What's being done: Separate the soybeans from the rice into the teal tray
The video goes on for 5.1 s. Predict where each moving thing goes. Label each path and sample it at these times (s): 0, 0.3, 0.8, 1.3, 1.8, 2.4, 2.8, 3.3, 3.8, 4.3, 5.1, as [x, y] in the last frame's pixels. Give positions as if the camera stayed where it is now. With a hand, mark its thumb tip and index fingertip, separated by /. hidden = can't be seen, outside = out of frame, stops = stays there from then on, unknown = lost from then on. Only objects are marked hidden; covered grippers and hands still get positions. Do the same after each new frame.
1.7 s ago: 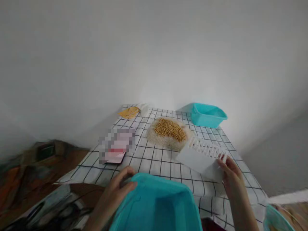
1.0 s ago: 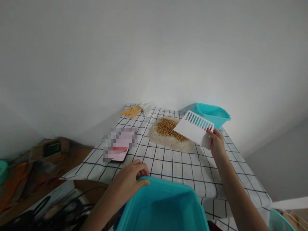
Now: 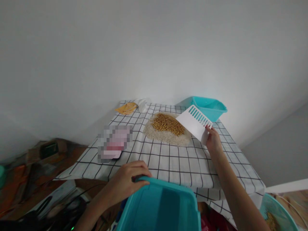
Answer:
teal plastic tray: [160, 210] [161, 210] [167, 209] stops
left hand: [148, 181]/[153, 182] [152, 179]/[155, 180] [150, 176]/[155, 174] [150, 175]/[156, 173] [149, 176]/[154, 176] [150, 176]/[154, 176] [150, 177]/[154, 176] [151, 176]/[155, 176] [149, 176]/[154, 174] [150, 177]/[152, 176] [150, 177]/[152, 177]
right hand: [205, 126]/[206, 126] [205, 127]/[206, 126] [206, 127]/[206, 126] [206, 125]/[208, 125] [206, 125]/[208, 125] [207, 126]/[209, 126] [209, 127]/[210, 127] [211, 127]/[211, 128] [214, 128]/[215, 129] [214, 127]/[215, 129] [212, 126]/[213, 128]

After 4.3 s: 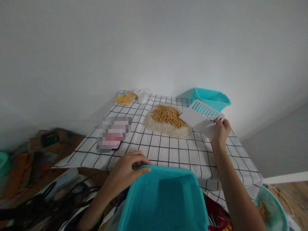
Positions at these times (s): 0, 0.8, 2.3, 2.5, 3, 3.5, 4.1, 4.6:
white slotted plastic scraper: [202, 118] [200, 119] [198, 120] [197, 120] [197, 119] [197, 120] stops
right hand: [217, 120]/[217, 122] [214, 120]/[215, 122] [212, 121]/[212, 121] [211, 120]/[212, 121] [211, 121]/[211, 121] [211, 121]/[211, 121] stops

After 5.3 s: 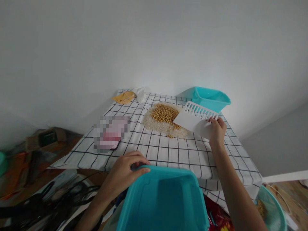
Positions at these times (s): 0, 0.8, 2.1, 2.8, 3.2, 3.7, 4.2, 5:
teal plastic tray: [164, 203] [164, 202] [164, 201] [164, 194] [164, 194] [164, 195] stops

